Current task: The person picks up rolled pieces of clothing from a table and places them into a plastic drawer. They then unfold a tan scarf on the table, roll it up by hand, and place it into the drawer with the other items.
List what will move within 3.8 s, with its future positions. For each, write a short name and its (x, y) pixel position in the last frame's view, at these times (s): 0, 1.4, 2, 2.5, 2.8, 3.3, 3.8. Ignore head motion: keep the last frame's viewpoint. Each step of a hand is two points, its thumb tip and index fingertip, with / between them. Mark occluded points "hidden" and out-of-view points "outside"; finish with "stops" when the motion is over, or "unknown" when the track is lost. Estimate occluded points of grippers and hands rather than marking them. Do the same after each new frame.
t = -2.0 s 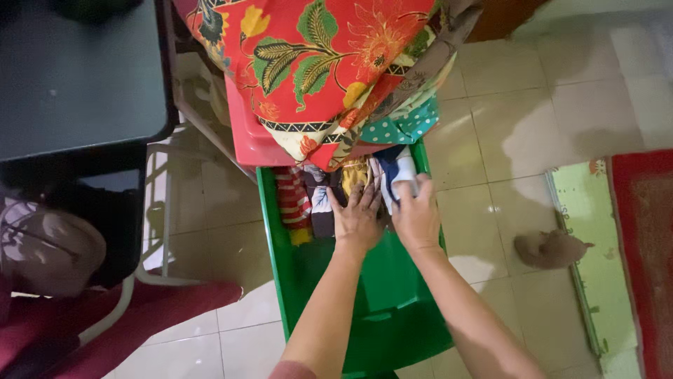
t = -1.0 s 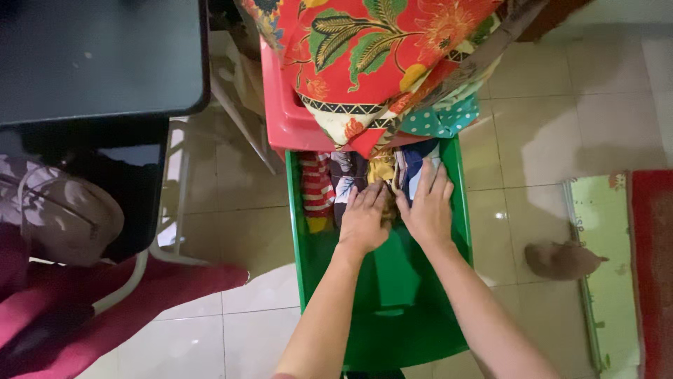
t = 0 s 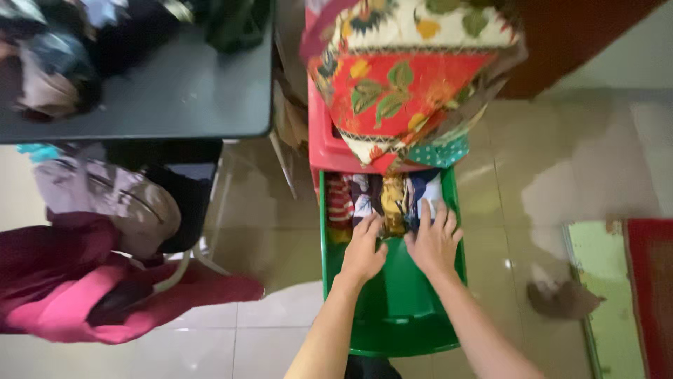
gray camouflage rolled cloth: hidden outside outside outside outside outside (1, 14)
left hand: (384, 248)/(381, 217) (60, 156)/(45, 126) (76, 87)/(65, 63) (23, 40)/(7, 21) (79, 44)/(33, 29) (71, 14)/(85, 17) (77, 59)/(104, 66)
right hand: (408, 236)/(426, 201) (173, 148)/(181, 128) (162, 66)/(168, 47) (144, 32)/(164, 8) (136, 43)/(171, 10) (170, 23)/(170, 32) (171, 24)/(156, 56)

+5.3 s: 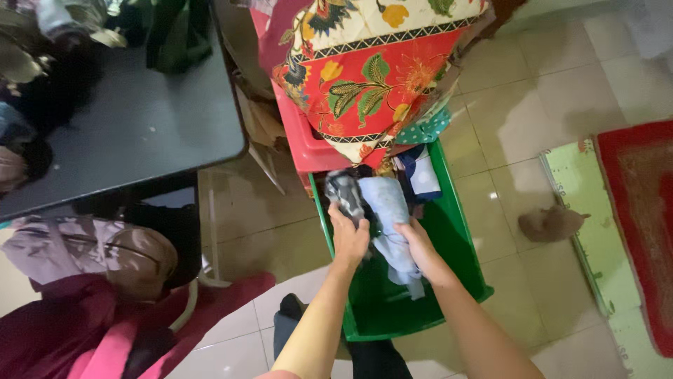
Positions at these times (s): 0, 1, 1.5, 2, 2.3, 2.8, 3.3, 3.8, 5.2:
gray camouflage rolled cloth: (348, 205) (330, 189) (334, 195) (334, 205) stops
light blue rolled cloth: (392, 227) (360, 194) (362, 198) (354, 198) stops
gray and pink floral rolled cloth: outside outside outside outside outside outside outside outside (67, 6)
left hand: (364, 219)/(337, 199) (351, 204)/(341, 181) (361, 231)/(348, 188) (347, 225)/(338, 193) (309, 228)/(293, 196) (121, 234)/(91, 198) (36, 165)/outside (54, 102)/(34, 77) (88, 17)/(79, 18)
right hand: (399, 225)/(394, 219) (357, 192)/(363, 177) (354, 186)/(377, 163) (363, 199)/(383, 176) (337, 206)/(348, 180) (187, 188)/(184, 152) (113, 120)/(107, 87) (133, 54)/(129, 34) (142, 15)/(143, 7)

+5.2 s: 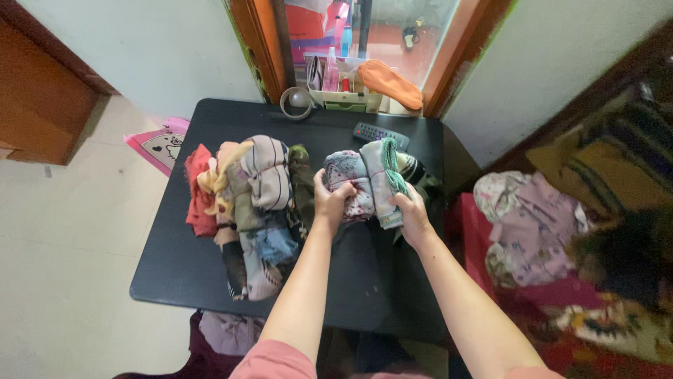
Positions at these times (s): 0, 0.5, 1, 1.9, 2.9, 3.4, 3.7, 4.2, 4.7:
gray and pink floral rolled cloth: (348, 185) (331, 318) outside outside (527, 378) outside (521, 375) outside outside
mint green rolled cloth: (385, 183) (376, 295) outside outside outside outside outside outside outside
left hand: (351, 186)/(330, 169) (318, 306)/(323, 278) outside outside outside/(506, 348) outside/(509, 365) (497, 369)/(503, 353) outside/(520, 364) outside/(493, 361)
right hand: (392, 197)/(388, 183) (384, 304)/(377, 271) outside outside outside/(554, 375) outside/(550, 362) outside/(543, 361) outside/(554, 373) (510, 371)/(523, 369)

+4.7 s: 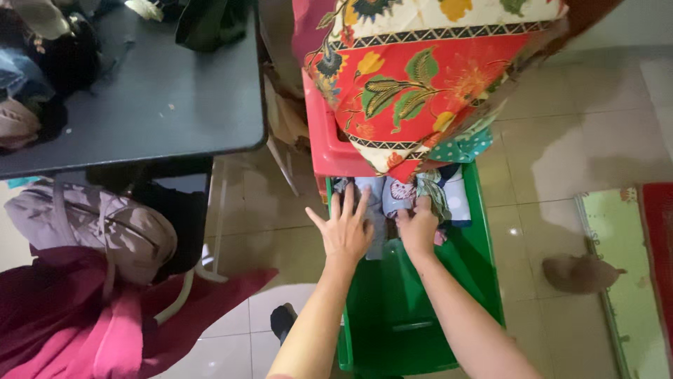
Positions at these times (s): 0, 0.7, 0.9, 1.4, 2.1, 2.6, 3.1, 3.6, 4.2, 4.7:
black and cream rolled cloth: (147, 8) (147, 8) (147, 8) (147, 8) (147, 8) (147, 8) (187, 13) (186, 14) outside outside
left hand: (367, 224)/(364, 187) (359, 212)/(348, 179) (332, 216)/(322, 184) (83, 194)/(78, 165) outside (7, 74)/outside (49, 34)/(8, 19) (43, 34)/outside outside outside
right hand: (401, 208)/(415, 203) (394, 213)/(411, 201) (383, 209)/(395, 199) (243, 160)/(248, 153) (133, 66)/(138, 57) (162, 32)/(168, 15) (189, 42)/(219, 5) (196, 40)/outside (127, 7)/outside (69, 48)/(44, 88)

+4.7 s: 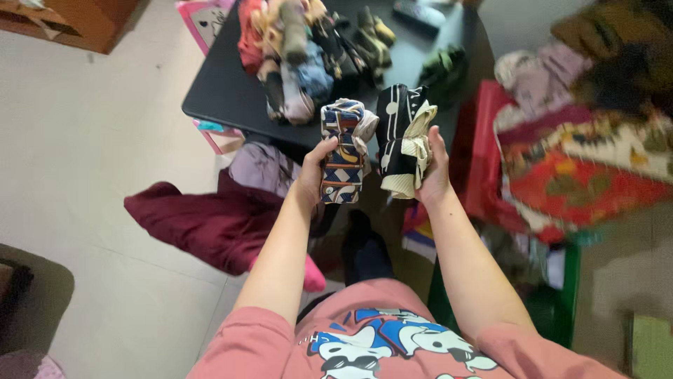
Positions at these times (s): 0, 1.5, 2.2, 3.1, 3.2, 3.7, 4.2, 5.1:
striped gray roll with geometric pattern: (344, 152) (453, 306) (445, 308) stops
black and cream rolled cloth: (404, 142) (489, 327) (457, 310) stops
black embroidered rolled cloth: (339, 51) (339, 51) (339, 51) (339, 51) (339, 51) (339, 51) (339, 51) (353, 60)
olive green rolled cloth: (373, 42) (373, 42) (373, 42) (373, 42) (373, 42) (373, 42) (373, 42) (384, 64)
left hand: (333, 140)/(352, 144) (460, 313)/(442, 292) (457, 313)/(453, 292) (459, 303)/(458, 275) (439, 287)/(439, 261) (332, 216)/(330, 189) (332, 130)/(327, 108) (367, 93)/(333, 68)
right hand: (437, 127)/(399, 134) (482, 324)/(489, 314) (449, 312)/(460, 304) (464, 289)/(464, 274) (457, 277)/(455, 261) (396, 217)/(394, 199) (379, 117)/(377, 110) (381, 92)/(390, 70)

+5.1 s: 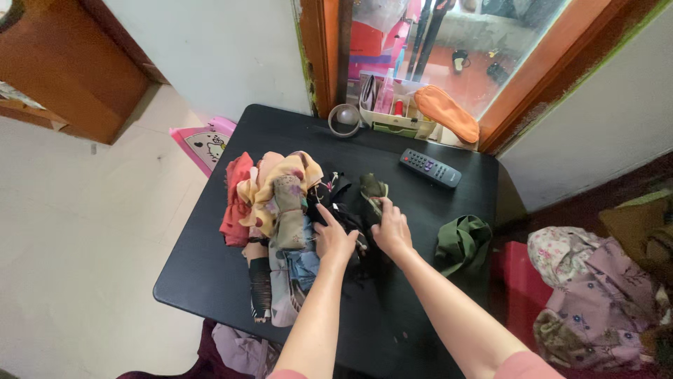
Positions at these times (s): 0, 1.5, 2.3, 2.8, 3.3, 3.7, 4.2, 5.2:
black embroidered rolled cloth: (335, 211) outside outside outside outside outside outside outside
olive green rolled cloth: (374, 205) outside outside outside outside outside outside outside
left hand: (357, 233)/(314, 204) outside outside outside outside outside outside outside
right hand: (374, 227)/(383, 198) outside outside outside outside outside outside outside

